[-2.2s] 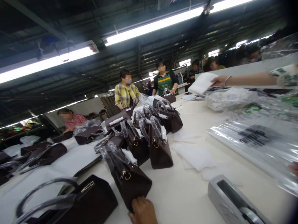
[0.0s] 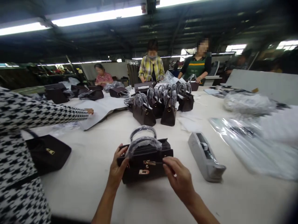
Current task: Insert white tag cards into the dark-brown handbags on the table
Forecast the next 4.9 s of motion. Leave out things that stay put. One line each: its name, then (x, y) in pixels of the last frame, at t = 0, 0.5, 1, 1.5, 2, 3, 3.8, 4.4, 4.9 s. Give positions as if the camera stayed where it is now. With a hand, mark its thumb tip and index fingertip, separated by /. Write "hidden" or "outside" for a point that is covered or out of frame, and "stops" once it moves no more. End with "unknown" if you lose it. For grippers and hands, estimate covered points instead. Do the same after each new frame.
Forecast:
dark-brown handbag with plastic-wrapped handles: (145, 163) (146, 164) (147, 161) (150, 159) (149, 158) (149, 159) (150, 158) (150, 156) (153, 161)
left hand: (128, 156)/(127, 148) (126, 164)/(119, 156) (148, 162)/(149, 166) (149, 166)/(150, 170) (148, 166)/(149, 171) (148, 166)/(148, 172) (148, 165)/(149, 170) (148, 165)/(149, 168) (147, 167)/(150, 172)
right hand: (167, 167)/(164, 160) (161, 182)/(158, 178) (154, 169)/(149, 167) (153, 165)/(149, 167) (150, 166)/(146, 166) (151, 168)/(148, 166) (150, 166)/(150, 163) (150, 166)/(149, 165) (151, 172)/(149, 171)

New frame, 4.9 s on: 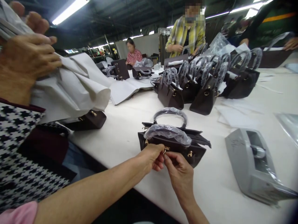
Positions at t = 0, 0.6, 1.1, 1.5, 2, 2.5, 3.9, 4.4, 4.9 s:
white tag card sheet: (232, 116) (232, 116) (232, 116) (232, 116) (232, 116) (232, 116) (232, 116) (231, 113) outside
left hand: (163, 150)/(166, 156) (165, 149)/(167, 154) (152, 166)/(151, 171) unknown
right hand: (166, 156)/(165, 155) (169, 153)/(167, 152) (198, 159)/(195, 154) (190, 168)/(179, 156) (186, 158)/(184, 157) (186, 155)/(185, 153) (235, 131)/(227, 134) (238, 114)/(242, 113) outside

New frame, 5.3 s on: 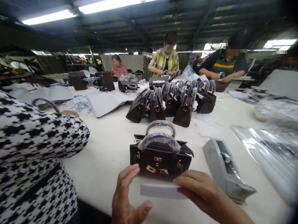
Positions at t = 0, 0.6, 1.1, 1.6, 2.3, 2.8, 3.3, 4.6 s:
dark-brown handbag with plastic-wrapped handles: (160, 160) (161, 159) (164, 158) (164, 157) stops
white tag card sheet: (162, 191) (164, 164) (161, 162) (159, 159) (158, 158) (160, 157) (159, 158) (163, 157)
left hand: (148, 195)/(138, 169) (158, 161)/(159, 159) (159, 155)/(157, 152) (159, 158)/(157, 152) (160, 156)/(162, 154) (161, 157)/(161, 155) (160, 155)/(159, 154) (160, 156)/(161, 153)
right hand: (183, 188)/(177, 184) (171, 166)/(171, 153) (166, 165)/(180, 146) (167, 161)/(172, 147) (166, 161)/(169, 154) (167, 159)/(171, 149) (167, 159)/(173, 146) (179, 162)/(179, 150)

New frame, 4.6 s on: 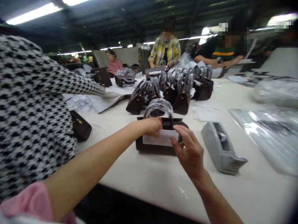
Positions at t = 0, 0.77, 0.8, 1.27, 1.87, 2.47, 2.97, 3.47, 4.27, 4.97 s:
white tag card sheet: (160, 138) (152, 138) (153, 137) (155, 136) (157, 135) (167, 135) (167, 135) (164, 136) (162, 130) (163, 134)
left hand: (158, 137)/(159, 135) (155, 134)/(158, 134) (154, 134)/(159, 134) (154, 135)/(160, 134) (157, 132)/(162, 128) (163, 133)/(173, 127) (166, 131)/(169, 131) (166, 130)/(169, 130) (165, 136)/(168, 130) (164, 136)/(167, 129)
right hand: (173, 138)/(173, 128) (160, 135)/(159, 135) (161, 135)/(159, 135) (161, 137)/(158, 136) (167, 132)/(164, 126) (184, 136)/(176, 130) (181, 136)/(175, 134) (186, 138)/(180, 138) (179, 139)/(172, 137) (179, 129)/(177, 129)

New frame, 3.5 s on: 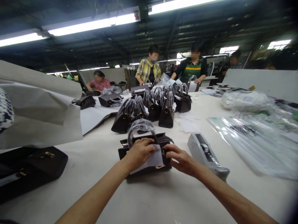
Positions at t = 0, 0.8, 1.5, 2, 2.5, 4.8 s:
dark-brown handbag with plastic-wrapped handles: (145, 156) (144, 155) (144, 156) (144, 157) (143, 156) (139, 146)
white tag card sheet: (151, 159) (148, 152) (150, 156) (148, 162) (140, 157) (146, 146)
left hand: (152, 152)/(155, 152) (152, 158)/(154, 151) (151, 158)/(154, 151) (148, 161)/(152, 148) (139, 160)/(139, 160) (137, 150)/(143, 141)
right hand: (173, 158)/(167, 159) (166, 160)/(159, 159) (164, 149)/(162, 149) (157, 159)/(157, 160) (155, 168)/(149, 166) (144, 153)/(145, 157)

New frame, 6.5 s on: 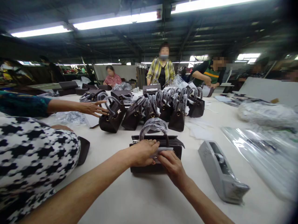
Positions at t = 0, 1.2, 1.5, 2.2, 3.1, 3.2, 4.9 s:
dark-brown handbag with plastic-wrapped handles: (156, 155) (154, 156) (153, 154) (156, 155) (160, 154) (160, 154) (158, 136)
white tag card sheet: (160, 151) (160, 150) (159, 154) (154, 152) (158, 151) (159, 151) (161, 140)
left hand: (156, 164)/(161, 145) (153, 155)/(160, 144) (153, 156)/(159, 142) (132, 158)/(135, 152) (135, 158)/(137, 153) (135, 158)/(137, 153) unknown
right hand: (161, 161)/(157, 157) (161, 158)/(156, 155) (181, 156)/(179, 150) (160, 159)/(156, 155) (142, 156)/(141, 156) (143, 156)/(141, 156) unknown

